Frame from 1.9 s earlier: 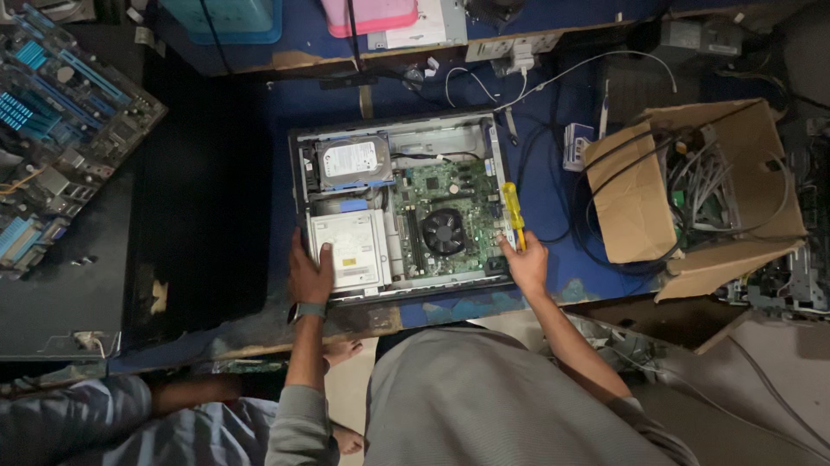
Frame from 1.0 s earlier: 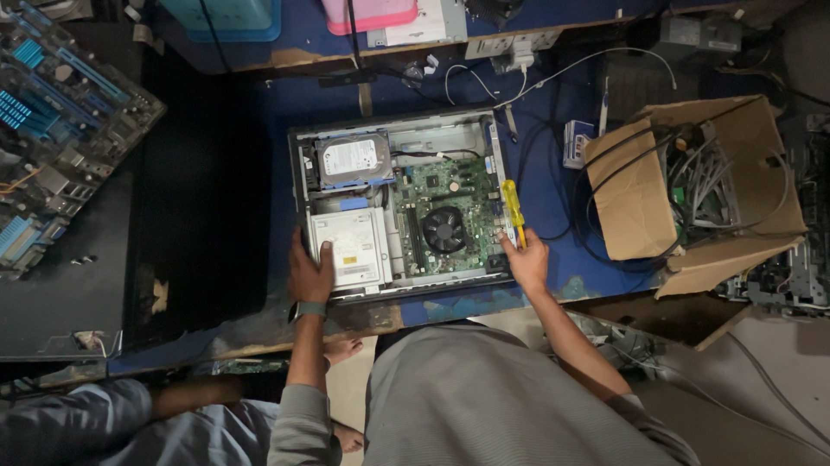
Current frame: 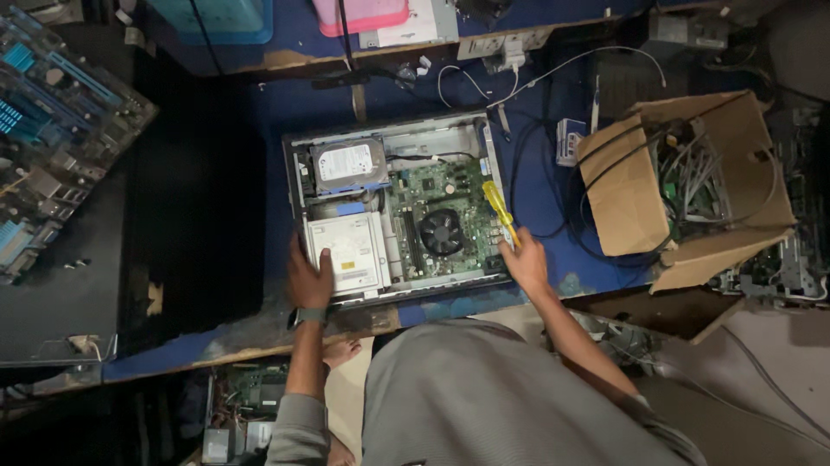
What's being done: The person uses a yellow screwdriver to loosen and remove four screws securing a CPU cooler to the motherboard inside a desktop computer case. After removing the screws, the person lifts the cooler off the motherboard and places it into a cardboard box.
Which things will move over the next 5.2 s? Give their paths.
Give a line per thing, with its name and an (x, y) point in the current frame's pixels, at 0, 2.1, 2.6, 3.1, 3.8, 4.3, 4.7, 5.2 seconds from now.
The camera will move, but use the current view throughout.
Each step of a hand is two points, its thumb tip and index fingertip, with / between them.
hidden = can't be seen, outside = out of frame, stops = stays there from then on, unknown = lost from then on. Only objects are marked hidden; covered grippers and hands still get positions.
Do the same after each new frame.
yellow screwdriver: (504, 217) (663, 238) (657, 239) (652, 235) (559, 210) (506, 178) (499, 161) (461, 143)
right hand: (501, 240)/(514, 241) (633, 210)/(647, 211) (629, 212)/(642, 216) (628, 216)/(633, 212) (528, 210)/(537, 197) (502, 186)/(507, 172) (491, 164)/(496, 149) (454, 144)/(461, 128)

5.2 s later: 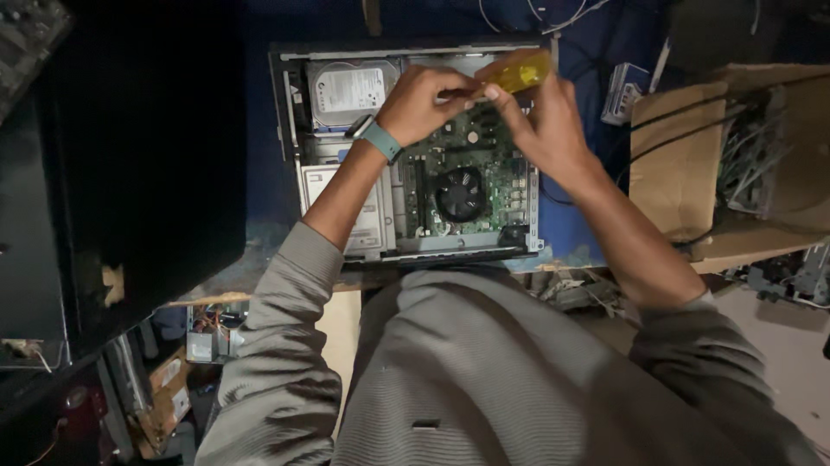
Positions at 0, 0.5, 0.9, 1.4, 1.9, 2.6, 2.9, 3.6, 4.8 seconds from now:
yellow screwdriver: (495, 80) (482, 82) (482, 84) (477, 79) (470, 82) (475, 62) (466, 65) (472, 56) (446, 67)
left hand: (473, 101)/(478, 85) (458, 101)/(464, 87) (461, 104)/(465, 89) (459, 100)/(462, 86) (452, 101)/(455, 83) (489, 88)/(492, 55) (483, 91)/(479, 69) (458, 90)/(449, 92) (437, 79)/(441, 68)
right hand: (490, 86)/(503, 65) (475, 89)/(485, 68) (477, 91)/(488, 71) (472, 87)/(483, 65) (476, 36)/(478, 52) (445, 29)/(468, 64) (436, 44)/(460, 72) (463, 67)/(482, 78) (435, 94)/(453, 51)

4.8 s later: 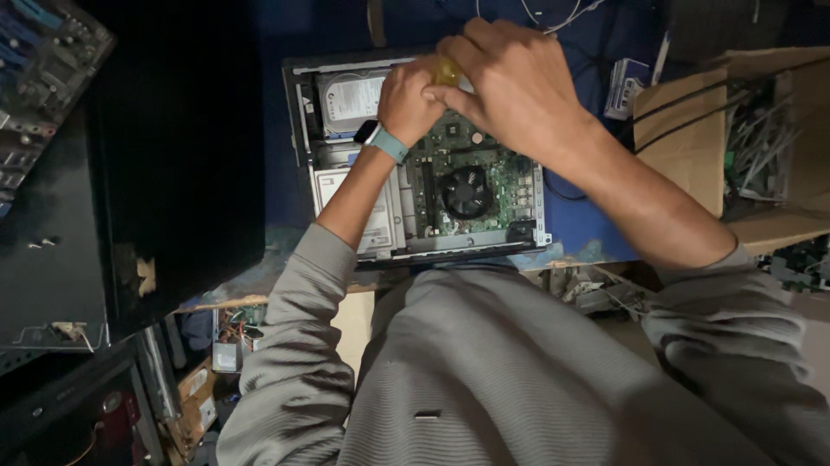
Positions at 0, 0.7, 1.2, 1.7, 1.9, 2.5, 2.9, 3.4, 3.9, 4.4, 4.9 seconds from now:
yellow screwdriver: (447, 73) (457, 80) (457, 79) (461, 78) (456, 80) (459, 83) (456, 83) (454, 83) (458, 85) (454, 83) (456, 77)
right hand: (437, 96)/(451, 55) (469, 73)/(469, 53) (477, 84)/(456, 54) (472, 78)/(469, 61) (471, 75)/(470, 62) (468, 81)/(463, 60) (463, 85)/(460, 65) (461, 89)/(455, 66) (463, 88)/(453, 63) (465, 88)/(454, 59) (465, 85)/(457, 55)

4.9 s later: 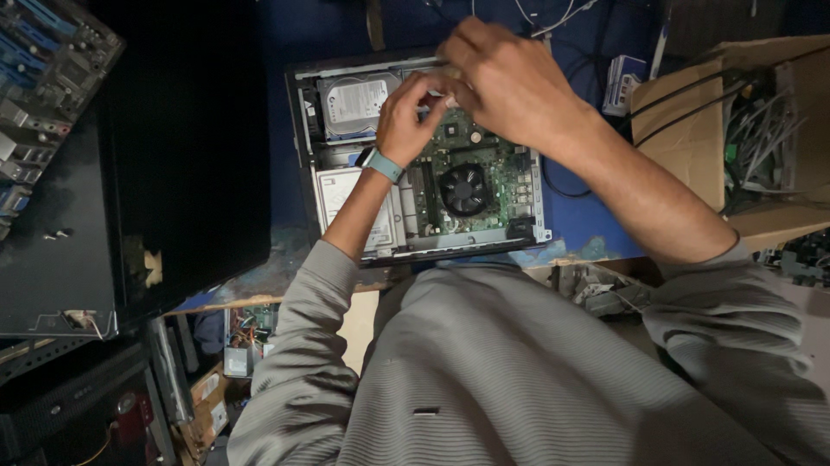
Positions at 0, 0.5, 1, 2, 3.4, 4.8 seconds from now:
yellow screwdriver: (453, 78) (448, 72) (454, 76) (463, 73) (458, 76) (461, 95)
left hand: (449, 100)/(444, 86) (447, 97)/(432, 93) (444, 95)/(444, 80) (449, 98)/(446, 84) (443, 97)/(444, 84) (433, 124)/(431, 92)
right hand: (460, 84)/(451, 55) (457, 87)/(443, 42) (464, 82)/(450, 51) (466, 85)/(451, 48) (463, 82)/(446, 49) (450, 112)/(451, 88)

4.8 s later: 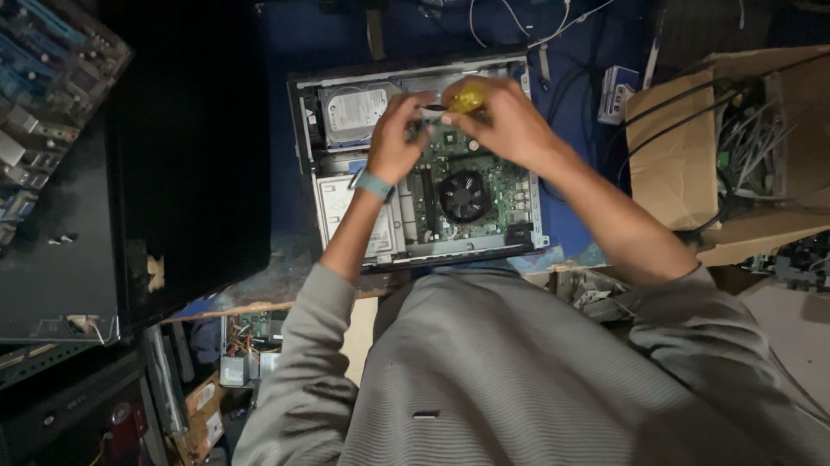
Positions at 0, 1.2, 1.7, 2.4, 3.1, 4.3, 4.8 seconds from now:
yellow screwdriver: (459, 104) (339, 146) (317, 169) (324, 166) (394, 157) (621, 221) (529, 159)
left hand: (432, 132)/(430, 101) (366, 217)/(376, 237) (350, 231)/(363, 252) (353, 229)/(364, 251) (396, 224)/(398, 246) (378, 221)/(380, 213) (405, 222)/(407, 213)
right hand: (449, 120)/(450, 97) (436, 131)/(434, 131) (428, 129)/(429, 130) (435, 136)/(435, 130) (571, 154)/(563, 145) (768, 247)/(656, 242) (607, 160)/(542, 170)

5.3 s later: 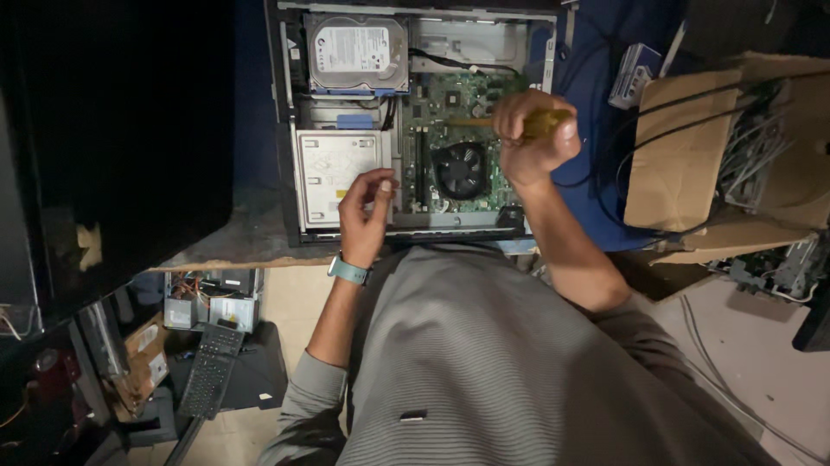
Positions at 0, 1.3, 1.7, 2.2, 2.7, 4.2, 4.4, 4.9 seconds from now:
yellow screwdriver: (512, 123) (499, 125) (489, 117) (488, 115) (514, 114) (601, 243) (582, 243) (567, 232)
left hand: (386, 184)/(389, 174) (389, 180)/(394, 171) (388, 178)/(392, 169) (388, 176)/(392, 168) (388, 176)/(391, 169) (416, 190)/(417, 170) (427, 210)/(433, 184) (436, 230)/(433, 196)
right hand: (580, 127)/(517, 135) (521, 119)/(523, 107) (514, 108)/(522, 97) (521, 107)/(507, 95) (561, 100)/(536, 95) (674, 273)/(644, 279) (640, 269)/(615, 278) (618, 253)/(596, 265)

